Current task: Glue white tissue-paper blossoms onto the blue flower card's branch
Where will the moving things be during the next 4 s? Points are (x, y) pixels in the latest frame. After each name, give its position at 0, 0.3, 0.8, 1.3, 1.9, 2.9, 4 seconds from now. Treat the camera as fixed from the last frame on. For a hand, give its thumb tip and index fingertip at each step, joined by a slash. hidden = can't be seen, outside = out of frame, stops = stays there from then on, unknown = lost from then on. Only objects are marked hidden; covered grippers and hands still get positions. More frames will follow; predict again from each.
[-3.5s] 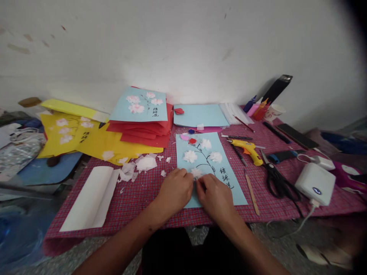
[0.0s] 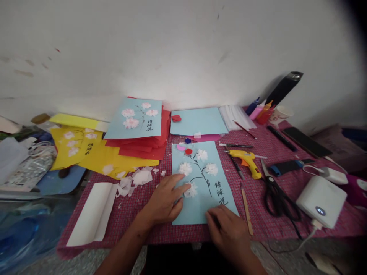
left hand: (178, 199)/(190, 186) (180, 201)/(191, 189) (170, 188)/(175, 186) (173, 193)/(182, 188) (164, 184)/(172, 181) (187, 244)/(191, 220) (182, 228)/(186, 209)

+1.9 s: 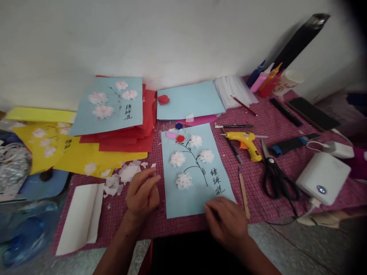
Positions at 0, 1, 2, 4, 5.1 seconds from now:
left hand: (152, 182)/(160, 179) (183, 235)/(186, 213) (177, 222)/(180, 202) (177, 148)/(171, 125) (140, 142)/(136, 159)
right hand: (208, 208)/(207, 208) (218, 220)/(214, 203) (240, 199)/(238, 191) (238, 195)/(237, 190) (237, 193)/(237, 189)

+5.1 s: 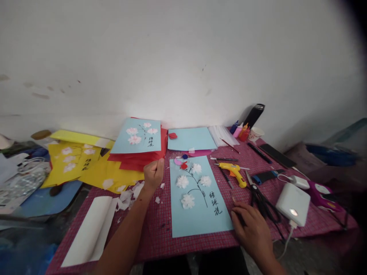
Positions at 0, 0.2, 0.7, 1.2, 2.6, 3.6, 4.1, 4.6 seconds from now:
thin wooden stick: (234, 200) (234, 200) (234, 200) (234, 200) (240, 207) (204, 168) (190, 153) (188, 155)
left hand: (162, 160)/(155, 173) (162, 163)/(157, 175) (165, 164)/(158, 175) (167, 165)/(159, 177) (170, 168)/(162, 178) (172, 177)/(173, 178) stops
right hand: (232, 213)/(232, 211) (231, 214)/(231, 212) (244, 203)/(243, 202) (248, 172)/(243, 171) (237, 201)/(241, 207) (207, 158)/(207, 154) (190, 156)/(188, 156) (191, 156)/(188, 156)

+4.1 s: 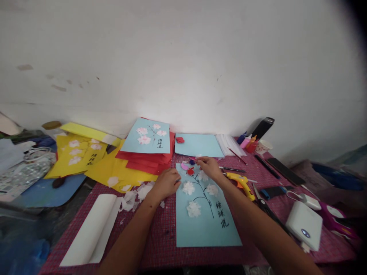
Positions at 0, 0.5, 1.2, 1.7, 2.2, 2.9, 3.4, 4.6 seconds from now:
thin wooden stick: (199, 159) (197, 161) (200, 162) (203, 170) (204, 174) (205, 174) (200, 178) (197, 181)
right hand: (198, 162)/(195, 161) (198, 162)/(195, 162) (200, 162)/(197, 163) (206, 166)/(206, 175) (208, 174)/(207, 174) (208, 172)/(208, 176) (204, 176)/(203, 182) (200, 182)/(198, 182)

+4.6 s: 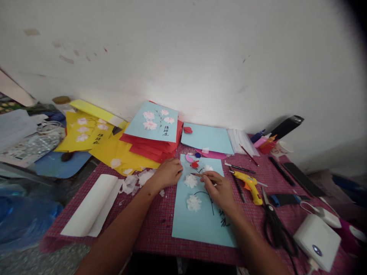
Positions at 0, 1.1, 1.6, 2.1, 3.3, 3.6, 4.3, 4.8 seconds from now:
thin wooden stick: (202, 176) (199, 177) (200, 179) (199, 180) (201, 179) (201, 178) (200, 180) (197, 184)
right hand: (204, 177)/(202, 177) (201, 178)/(197, 177) (201, 181)/(198, 181) (201, 181)/(198, 180) (204, 180)/(201, 181) (202, 180)/(199, 180) (203, 182)/(199, 183) (199, 186)/(195, 187)

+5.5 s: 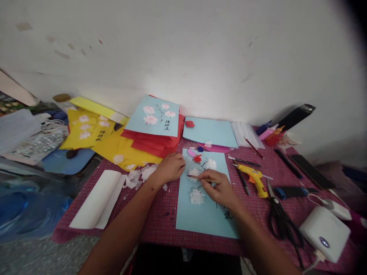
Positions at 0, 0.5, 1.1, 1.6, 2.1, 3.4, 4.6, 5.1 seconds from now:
thin wooden stick: (200, 178) (202, 174) (210, 162) (209, 156) (211, 155) (211, 175) (213, 180) (217, 182)
right hand: (202, 180)/(198, 180) (206, 177)/(202, 177) (210, 163)/(208, 160) (207, 157)/(204, 153) (211, 157)/(208, 154) (213, 179)/(209, 175) (215, 182)/(211, 181) (219, 183)/(215, 183)

